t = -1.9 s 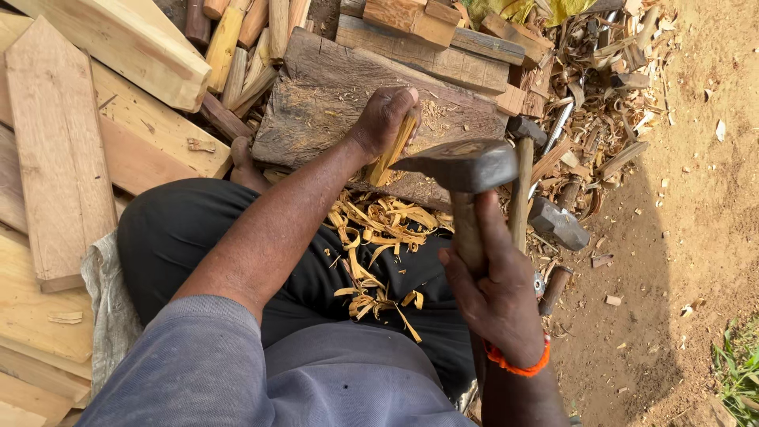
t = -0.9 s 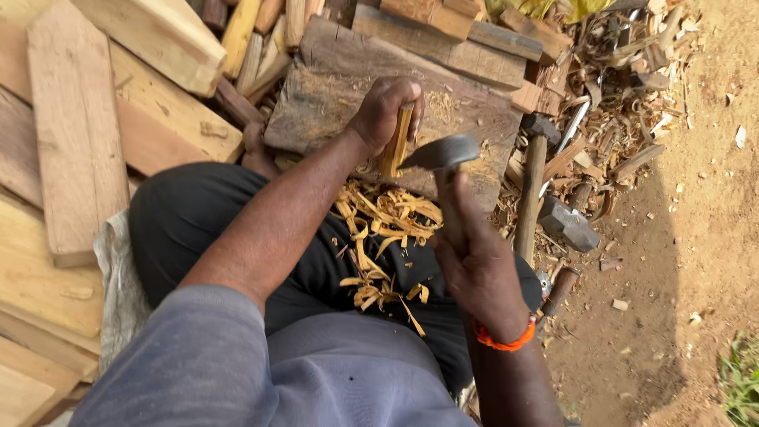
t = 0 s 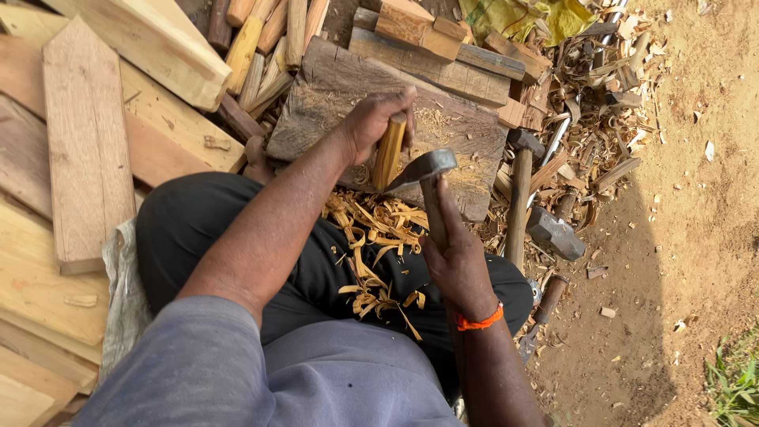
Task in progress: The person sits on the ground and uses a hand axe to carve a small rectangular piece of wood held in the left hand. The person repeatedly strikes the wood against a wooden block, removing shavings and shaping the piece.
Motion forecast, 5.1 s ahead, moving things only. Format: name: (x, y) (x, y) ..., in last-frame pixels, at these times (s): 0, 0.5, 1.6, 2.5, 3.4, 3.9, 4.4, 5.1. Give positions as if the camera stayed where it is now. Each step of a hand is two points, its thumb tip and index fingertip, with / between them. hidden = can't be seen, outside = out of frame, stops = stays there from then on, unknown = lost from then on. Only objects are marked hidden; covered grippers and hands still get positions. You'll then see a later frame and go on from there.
hand axe with wooden handle: (432, 202) (427, 196) (483, 207) (503, 211) (507, 220) (507, 221) (515, 222) (515, 201)
small yellowish piece of wood: (389, 152) (390, 150) (394, 162) (340, 289) (291, 391) (379, 371) (430, 275) (441, 116)
left hand: (409, 97)/(404, 129) (410, 102)/(402, 132) (401, 124)/(388, 131) (332, 305)/(345, 261) (324, 421)/(314, 386) (363, 394)/(376, 360) (443, 314)/(432, 281) (454, 93)/(455, 83)
right hand: (421, 239)/(442, 179) (427, 247)/(437, 185) (468, 250)/(501, 196) (478, 245)/(524, 199) (475, 256)/(529, 210) (478, 252)/(530, 205) (483, 255)/(539, 208) (487, 238)/(534, 185)

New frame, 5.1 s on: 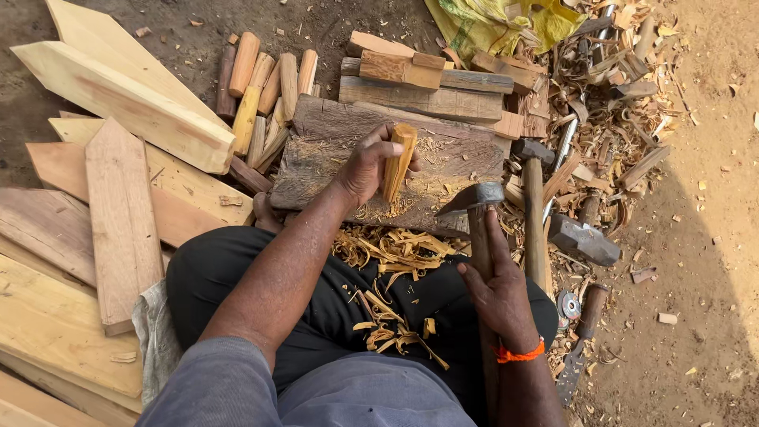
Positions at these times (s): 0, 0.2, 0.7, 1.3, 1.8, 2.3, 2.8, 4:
hand axe with wooden handle: (478, 228) (477, 229) (482, 218) (524, 206) (525, 213) (533, 220) (506, 229) (434, 216)
small yellowish piece of wood: (397, 163) (390, 170) (387, 188) (392, 194) (391, 198) (391, 202) (390, 200) (391, 192)
left hand: (398, 143)/(408, 133) (382, 121)/(408, 148) (394, 142)/(401, 163) (402, 162)/(406, 176) (404, 165)/(406, 176) (403, 168)/(405, 178) (401, 166)/(404, 177) (400, 162)/(401, 171)
right hand: (459, 266)/(491, 210) (458, 270)/(491, 214) (465, 263)/(500, 192) (475, 250)/(565, 170) (473, 259)/(553, 175) (477, 259)/(564, 172) (465, 262)/(531, 182) (428, 261)/(450, 195)

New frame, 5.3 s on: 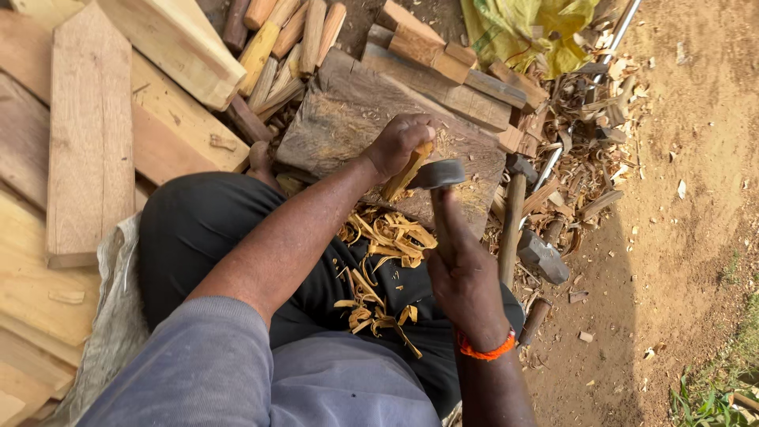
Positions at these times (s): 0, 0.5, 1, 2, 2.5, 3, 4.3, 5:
hand axe with wooden handle: (440, 209) (466, 205) (476, 201) (432, 211) (470, 219) (494, 199) (556, 214) (525, 202)
small yellowish piece of wood: (407, 171) (401, 166) (402, 160) (402, 156) (403, 161) (404, 170) (403, 169) (401, 162)
left hand: (426, 127)/(426, 137) (424, 125)/(424, 137) (420, 124)/(418, 134) (415, 119)/(416, 132) (425, 108)/(425, 136) (434, 130)/(428, 144) (431, 131)/(426, 145) (430, 124)/(422, 145)
right hand: (435, 250)/(452, 187) (448, 249)/(487, 187) (452, 247)/(497, 188) (425, 250)/(452, 189) (447, 253)/(486, 200) (464, 242)/(519, 176) (501, 256)/(586, 193) (485, 247)/(559, 179)

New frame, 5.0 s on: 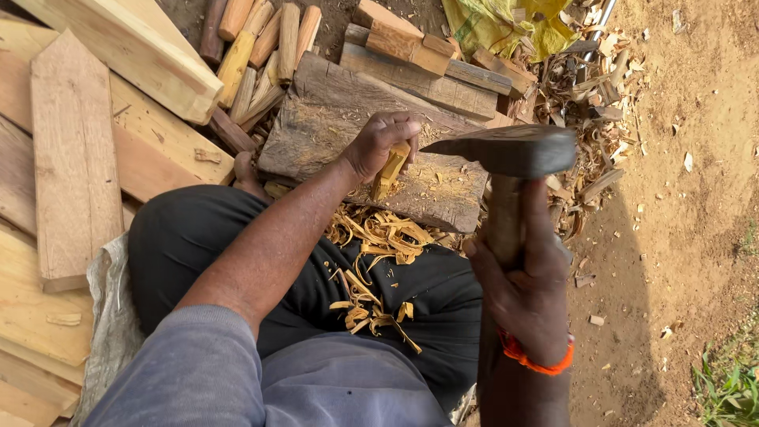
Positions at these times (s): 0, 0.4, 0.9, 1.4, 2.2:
hand axe with wooden handle: (506, 202) (428, 211) (424, 220) (433, 221) (470, 224)
left hand: (415, 132)/(410, 153) (421, 131)/(413, 149) (416, 126)/(411, 142) (409, 127)/(403, 147) (423, 145)/(434, 129)
right hand: (472, 249)/(535, 178) (421, 247)/(446, 177) (418, 252)/(438, 186) (421, 260)/(443, 200) (452, 260)/(485, 205)

